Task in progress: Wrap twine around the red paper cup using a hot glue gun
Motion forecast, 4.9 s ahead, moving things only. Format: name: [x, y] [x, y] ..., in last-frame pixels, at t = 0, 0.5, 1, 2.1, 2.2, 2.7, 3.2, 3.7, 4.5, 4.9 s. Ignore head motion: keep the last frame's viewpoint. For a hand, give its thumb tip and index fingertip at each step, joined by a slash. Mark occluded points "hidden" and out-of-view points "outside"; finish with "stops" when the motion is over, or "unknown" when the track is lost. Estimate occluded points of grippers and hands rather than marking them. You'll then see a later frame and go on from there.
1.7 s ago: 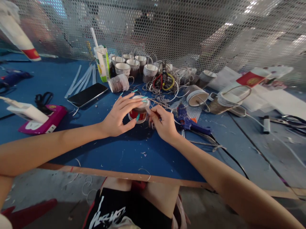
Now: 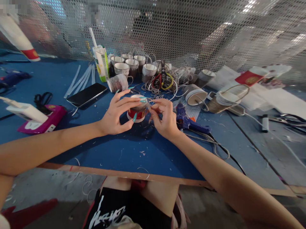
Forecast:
red paper cup: [137, 110] [137, 110] [137, 110] [133, 101] [129, 97] [125, 95] [128, 95] [134, 105] stops
blue hot glue gun: [186, 120] [186, 120] [186, 120] [186, 120] [186, 120] [185, 120] [208, 84] [182, 110] [175, 114] [175, 114]
strand of twine: [149, 107] [149, 106] [149, 106] [151, 107] [153, 110] [156, 115] [153, 117] [148, 123] stops
left hand: [133, 118]/[143, 104] [133, 116]/[143, 104] [133, 117]/[142, 103] [136, 110]/[134, 96] [133, 104]/[130, 92] [125, 97]/[126, 92] [126, 96]/[129, 96] [136, 110]/[134, 100] [138, 113]/[133, 104] [137, 112]/[132, 104]
right hand: [151, 110]/[151, 101] [151, 109]/[150, 101] [151, 109]/[150, 102] [156, 107]/[155, 100] [165, 100]/[167, 92] [191, 130]/[189, 122] [207, 68]/[194, 84] [160, 112]/[162, 123] [153, 117]/[166, 136] [152, 118]/[166, 134]

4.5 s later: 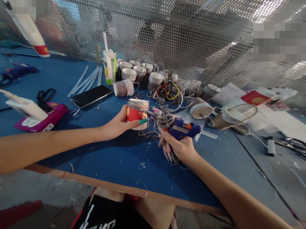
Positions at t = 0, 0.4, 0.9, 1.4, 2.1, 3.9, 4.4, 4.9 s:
blue hot glue gun: [181, 128] [181, 127] [182, 127] [183, 123] [166, 115] stops
left hand: [141, 121]/[137, 111] [141, 120]/[136, 111] [141, 118]/[136, 109] [140, 116]/[135, 106] [142, 123]/[137, 108] [144, 130]/[142, 112] [142, 128]/[143, 111] [138, 118]/[141, 110]
right hand: [157, 128]/[169, 150] [156, 128]/[169, 148] [159, 129]/[169, 145] [164, 123]/[171, 138] [167, 140]/[165, 129] unknown

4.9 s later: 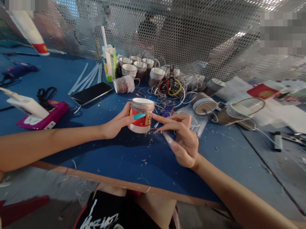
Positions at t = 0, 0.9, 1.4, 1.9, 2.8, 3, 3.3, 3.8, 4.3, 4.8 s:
red paper cup: [141, 116] [141, 115] [141, 116] [141, 116] [139, 113] [140, 113] [140, 115] [139, 112] [144, 122] [143, 119]
left hand: [139, 114]/[142, 106] [137, 111]/[142, 106] [137, 111]/[141, 108] [139, 111]/[142, 107] [132, 107]/[142, 103] [132, 107]/[142, 103] [132, 110]/[142, 107] [128, 104]/[143, 110] [136, 114]/[149, 117] [145, 133]/[144, 110]

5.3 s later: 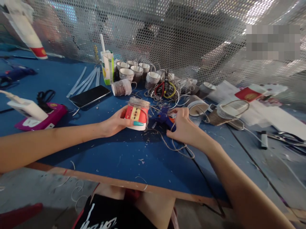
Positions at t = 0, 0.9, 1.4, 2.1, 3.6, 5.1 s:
red paper cup: [137, 114] [132, 106] [136, 111] [157, 126] [167, 83] [125, 99]
blue hot glue gun: [166, 119] [188, 108] [187, 114] [203, 109] [207, 106] [192, 98]
strand of twine: [157, 132] [155, 130] [156, 132] [183, 122] [164, 116] [151, 121]
left hand: [136, 125]/[140, 110] [135, 112]/[134, 104] [134, 118]/[138, 106] [151, 137]/[161, 118] [161, 90]/[168, 74] [125, 100]/[126, 93]
right hand: [165, 129]/[168, 113] [171, 108]/[172, 115] [172, 110]/[173, 122] [196, 97]/[192, 102] [200, 95]/[197, 97] [178, 92]/[181, 94]

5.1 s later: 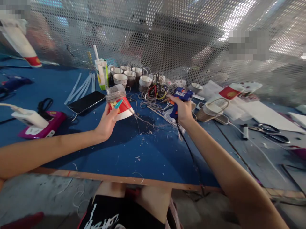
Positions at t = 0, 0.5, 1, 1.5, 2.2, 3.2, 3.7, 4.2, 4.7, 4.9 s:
red paper cup: [120, 104] [129, 114] [131, 120] [130, 120] [130, 120] [129, 119] [128, 117] [129, 119] stops
blue hot glue gun: [181, 99] [180, 119] [174, 127] [171, 126] [170, 127] [172, 126] [167, 117] [157, 114] stops
strand of twine: [145, 122] [149, 132] [146, 132] stops
left hand: [120, 104]/[121, 98] [129, 115]/[130, 111] [134, 125]/[131, 114] [133, 126]/[131, 113] [134, 129]/[134, 117] [134, 126]/[135, 115] [135, 125]/[130, 112] [137, 128]/[130, 114] [136, 126]/[131, 113] [137, 126]/[132, 113]
right hand: [168, 94]/[171, 95] [161, 117]/[161, 125] [155, 127]/[152, 137] [154, 128]/[155, 141] [148, 129]/[157, 141] [152, 129]/[160, 139] [157, 120]/[169, 114] [160, 136]/[154, 133] [168, 122]/[162, 127] [162, 127]/[160, 133]

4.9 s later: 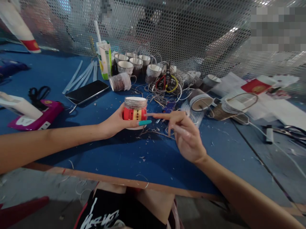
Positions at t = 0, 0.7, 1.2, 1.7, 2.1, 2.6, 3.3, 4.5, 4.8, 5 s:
red paper cup: [135, 113] [137, 116] [137, 116] [138, 116] [139, 118] [138, 120] [138, 119] [140, 121] [138, 119] [138, 118]
left hand: [144, 121]/[138, 107] [147, 128]/[144, 114] [144, 126]/[144, 113] [142, 125]/[144, 111] [138, 127]/[145, 113] [139, 135]/[148, 118] [142, 133]/[147, 116] [144, 140]/[145, 117] [142, 134]/[147, 115] [141, 135]/[147, 117]
right hand: [176, 125]/[171, 131] [167, 136]/[164, 139] [175, 125]/[166, 132] [184, 124]/[175, 132] [185, 121]/[173, 132] [187, 122]/[174, 135] [174, 133]/[169, 139] [170, 148]/[163, 148] unknown

